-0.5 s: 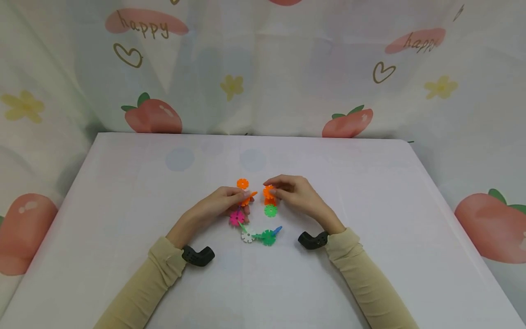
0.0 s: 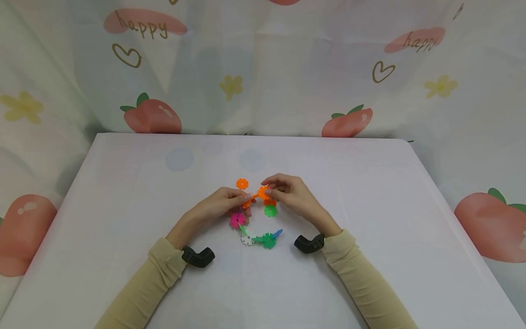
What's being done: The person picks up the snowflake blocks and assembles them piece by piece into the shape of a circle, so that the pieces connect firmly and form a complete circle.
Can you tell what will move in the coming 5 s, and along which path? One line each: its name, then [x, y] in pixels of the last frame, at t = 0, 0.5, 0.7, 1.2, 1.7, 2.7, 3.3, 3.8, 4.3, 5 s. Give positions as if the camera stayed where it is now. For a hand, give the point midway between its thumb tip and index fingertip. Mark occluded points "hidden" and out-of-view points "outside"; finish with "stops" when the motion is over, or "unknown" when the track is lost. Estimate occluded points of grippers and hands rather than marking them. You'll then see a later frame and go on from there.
orange snowflake block: [265, 193] [264, 195] [263, 197] [261, 195] [251, 189] [246, 192] [249, 194] stops

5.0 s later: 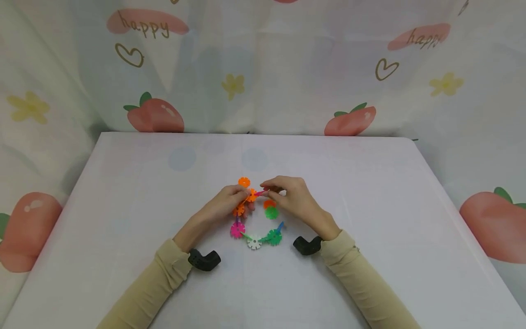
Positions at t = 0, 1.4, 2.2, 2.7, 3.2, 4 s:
pink snowflake block: [261, 193] [250, 185] [253, 190] [254, 193] [255, 195] [256, 199]
light green snowflake block: [272, 213] [277, 189] [270, 186] [265, 190] [263, 193] [264, 196]
right hand: [273, 191] [287, 191] [279, 186] [276, 192] [276, 195] [274, 197]

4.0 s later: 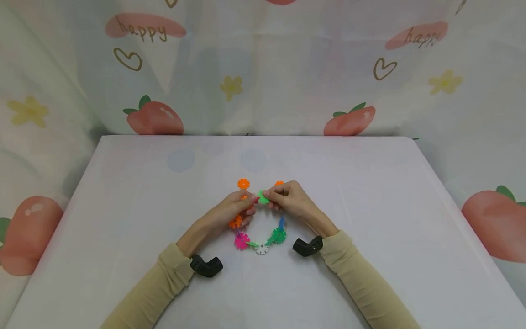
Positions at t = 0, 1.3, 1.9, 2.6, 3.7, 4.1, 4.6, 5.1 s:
multicolored snowflake block chain: [242, 240] [238, 234] [244, 236] [246, 237] [253, 240] [255, 238] [261, 237] [262, 238]
orange snowflake block: hidden [226, 203] [227, 206] [228, 207] [235, 209] [236, 208] [237, 211] [234, 213]
pink snowflake block: [255, 200] hidden hidden hidden hidden hidden hidden [236, 204]
light green snowflake block: [263, 197] [235, 185] [235, 190] [237, 190] [244, 193] [242, 191] [244, 193] [242, 196]
orange snowflake block: [243, 184] [243, 184] [245, 187] [248, 188] [254, 190] [251, 187] [252, 190] [249, 192]
left hand: [265, 202] [244, 191] [245, 192] [246, 193] [253, 195] stops
right hand: [274, 198] [259, 185] [258, 186] [261, 189] [268, 186] [293, 183] [291, 189] [285, 183]

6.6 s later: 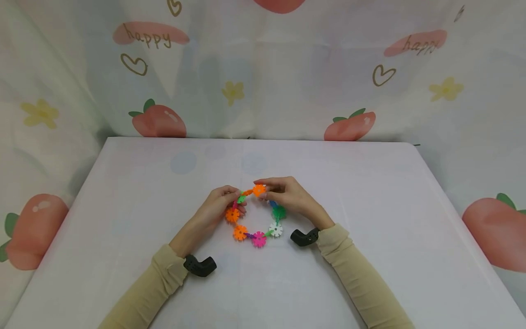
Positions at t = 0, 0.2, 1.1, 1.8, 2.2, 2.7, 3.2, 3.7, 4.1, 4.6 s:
orange snowflake block: [233, 215] [232, 216] [232, 216] [234, 219] [235, 218] [232, 217] [233, 224] [235, 228] stops
light green snowflake block: [241, 199] [241, 199] [241, 201] [243, 204] [245, 202] [240, 199] [238, 205] [239, 208] [239, 210] [239, 213]
orange snowflake block: [260, 190] [260, 190] [257, 193] [259, 196] [259, 194] [251, 187] [251, 193] [252, 195] [254, 198] [254, 200]
left hand: [251, 194] [251, 194] [251, 196] [254, 199] [255, 197] [255, 190] [258, 196] [259, 197] [260, 200] [261, 202]
right hand: [268, 189] [267, 189] [266, 190] [268, 193] [268, 190] [285, 205] [281, 199] [274, 200] [272, 201] [272, 204]

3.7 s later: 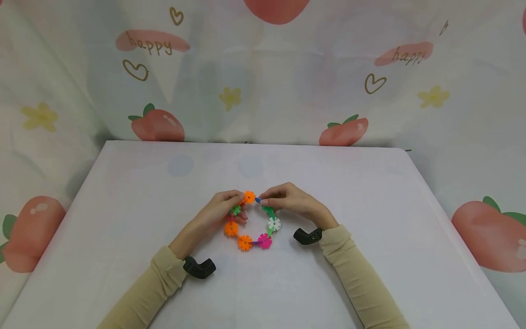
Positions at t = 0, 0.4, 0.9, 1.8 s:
multicolored snowflake block chain: [265, 241] [261, 245] [262, 246] [266, 231]
orange snowflake block: [232, 229] [229, 231] [229, 233] [235, 218]
left hand: [256, 199] [257, 202] [258, 204] [244, 198]
right hand: [270, 202] [268, 203] [268, 206] [284, 197]

